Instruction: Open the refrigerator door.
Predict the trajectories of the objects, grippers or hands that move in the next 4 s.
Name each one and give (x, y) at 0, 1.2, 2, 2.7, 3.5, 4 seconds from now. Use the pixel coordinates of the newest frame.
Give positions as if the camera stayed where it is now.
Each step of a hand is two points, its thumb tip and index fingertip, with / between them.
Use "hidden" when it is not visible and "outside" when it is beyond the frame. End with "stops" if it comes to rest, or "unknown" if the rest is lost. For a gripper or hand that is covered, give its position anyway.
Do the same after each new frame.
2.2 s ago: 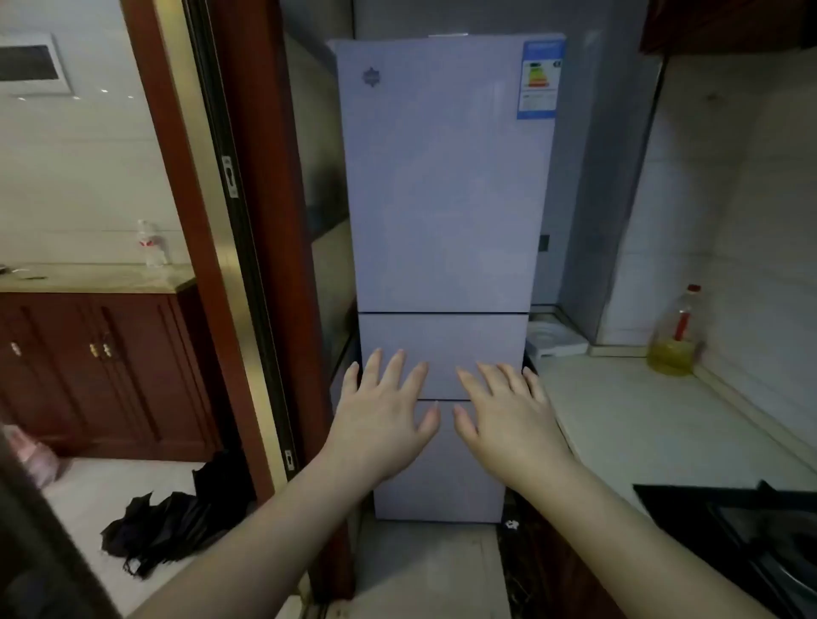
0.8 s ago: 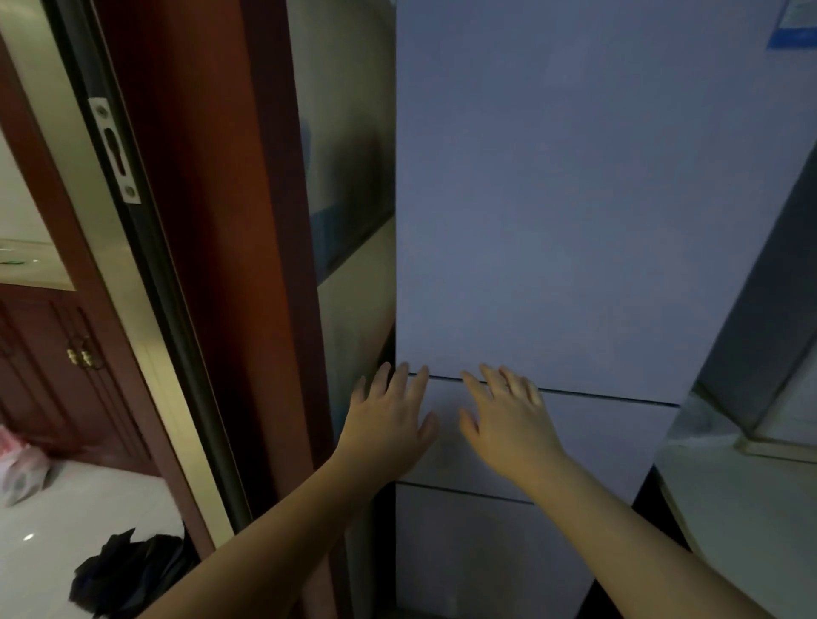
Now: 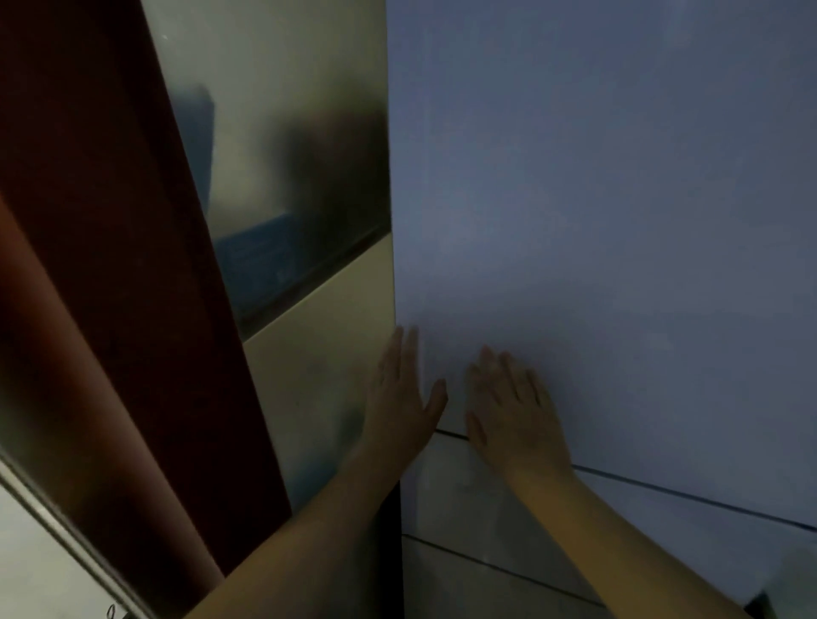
upper refrigerator door: (606, 243) (629, 253) outside hidden hidden hidden
left hand: (444, 378)/(411, 328) (418, 420)/(389, 388) outside unknown
right hand: (476, 417)/(479, 378) (446, 457)/(457, 429) outside unknown

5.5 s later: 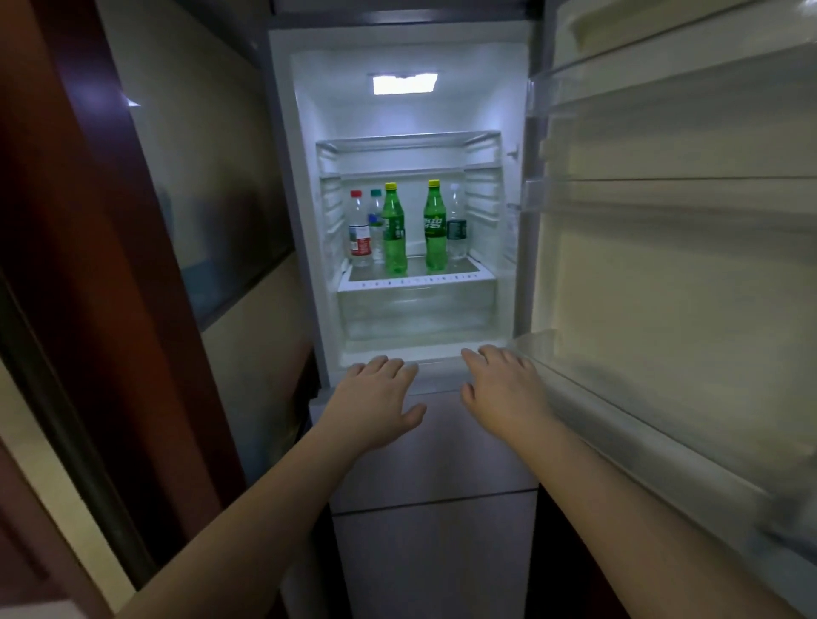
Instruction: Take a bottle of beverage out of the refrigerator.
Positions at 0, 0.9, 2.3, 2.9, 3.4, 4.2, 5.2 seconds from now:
green soda bottle with yellow cap: (435, 227) (435, 227) (435, 227) (436, 227) (439, 227) (454, 246) (482, 313)
left hand: (426, 400)/(417, 355) (446, 310)/(437, 287) (434, 262)/(429, 245) (435, 265)/(429, 251) (442, 260)/(434, 253) (451, 279)/(454, 281) (473, 365)/(477, 362)
right hand: (464, 377)/(463, 344) (465, 292)/(465, 280) (429, 209)/(447, 192) (424, 217)/(446, 209) (423, 217)/(445, 207) (435, 230)/(454, 222) (452, 296)/(479, 277)

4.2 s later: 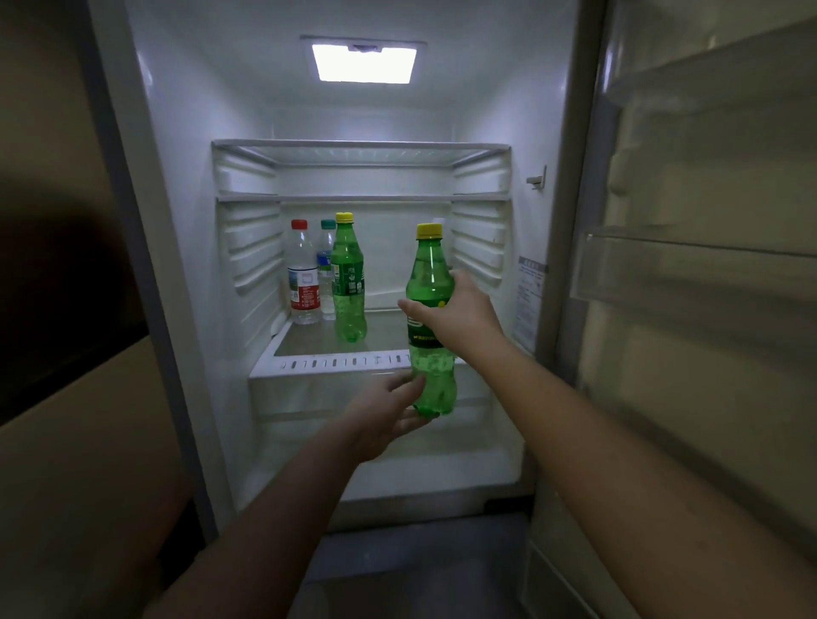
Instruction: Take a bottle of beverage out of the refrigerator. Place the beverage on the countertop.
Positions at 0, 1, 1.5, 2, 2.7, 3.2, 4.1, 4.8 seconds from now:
green soda bottle with yellow cap: (431, 322) (491, 556) hidden hidden hidden hidden hidden hidden
left hand: (425, 379)/(431, 377) outside unknown
right hand: (400, 300)/(434, 283) (410, 597)/(491, 490) unknown

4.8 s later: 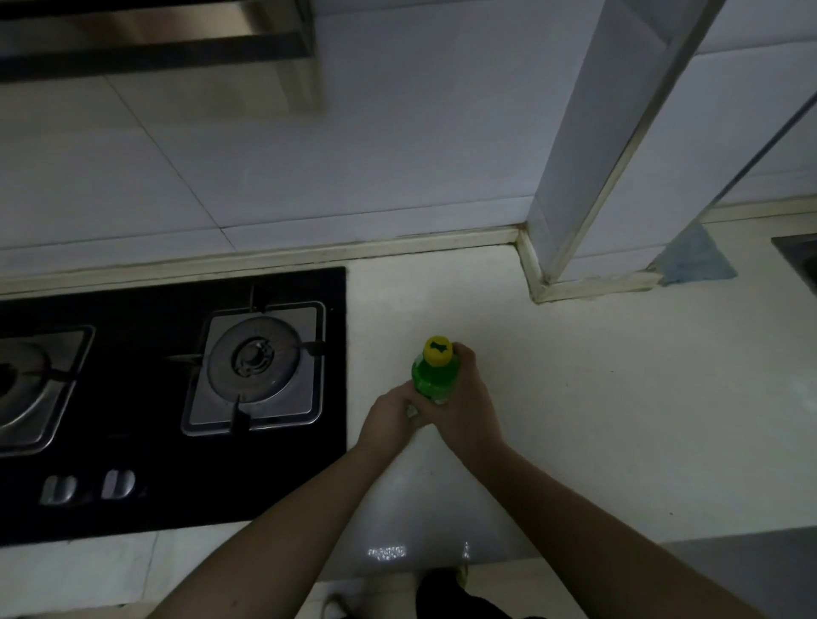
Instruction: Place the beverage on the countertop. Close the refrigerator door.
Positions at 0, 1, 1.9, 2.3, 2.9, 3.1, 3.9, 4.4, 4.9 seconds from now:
left hand: (420, 413)/(427, 410) (399, 472)/(380, 427) outside outside outside outside outside unknown
right hand: (408, 395)/(440, 349) (411, 456)/(423, 424) outside outside outside outside outside unknown

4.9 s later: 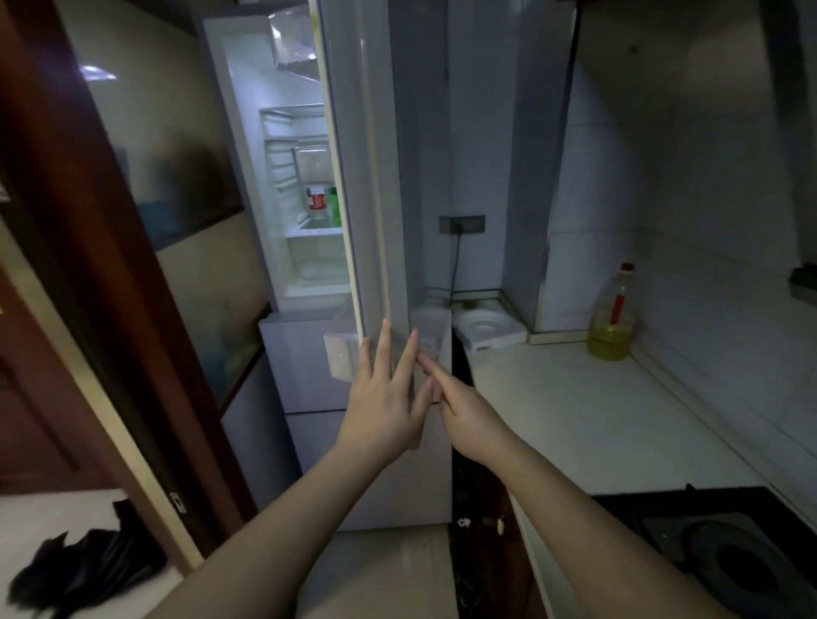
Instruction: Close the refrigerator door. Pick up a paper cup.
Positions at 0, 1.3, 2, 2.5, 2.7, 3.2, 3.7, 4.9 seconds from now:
upper refrigerator door: (377, 204) (327, 186) (346, 186) (346, 186) (341, 186) (341, 186) (341, 186) hidden
left hand: (434, 376)/(414, 328) (269, 310)/(243, 266) (282, 287)/(263, 254) (301, 276)/(287, 260) (296, 274)/(287, 257) (282, 303)/(281, 296) (308, 331)/(320, 313) unknown
right hand: (431, 389)/(414, 348) (315, 298)/(321, 265) (321, 294)/(317, 261) (317, 284)/(315, 254) (314, 275)/(316, 256) (311, 306)/(318, 293) (334, 338)/(352, 318) unknown

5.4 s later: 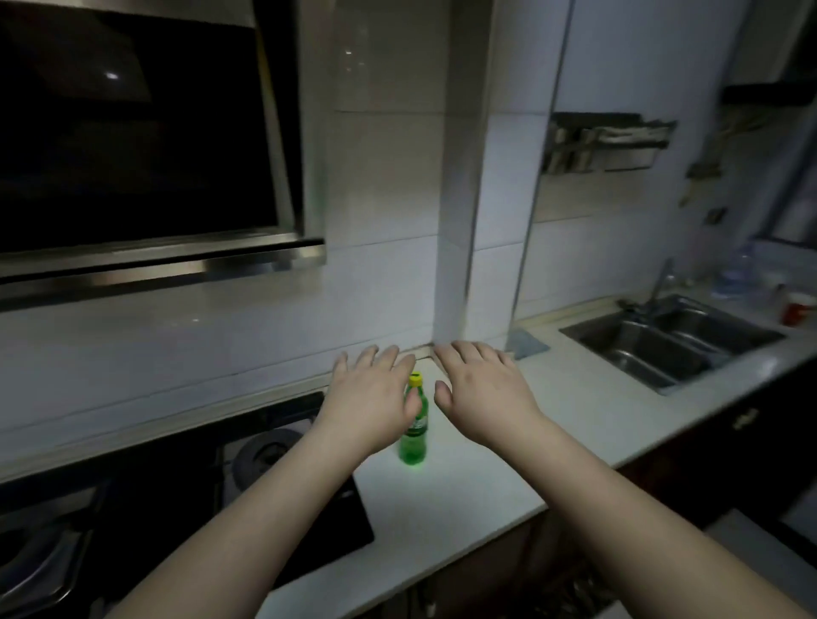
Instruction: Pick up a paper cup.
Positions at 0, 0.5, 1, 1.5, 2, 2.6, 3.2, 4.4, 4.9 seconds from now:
left hand: (417, 385)/(409, 355) (584, 381)/(585, 348) (789, 393)/(779, 363) outside outside outside outside outside/(809, 273) (791, 289)/(781, 278)
right hand: (436, 377)/(437, 339) (599, 390)/(612, 361) (806, 395)/outside outside outside outside outside outside (789, 293)/(798, 280)

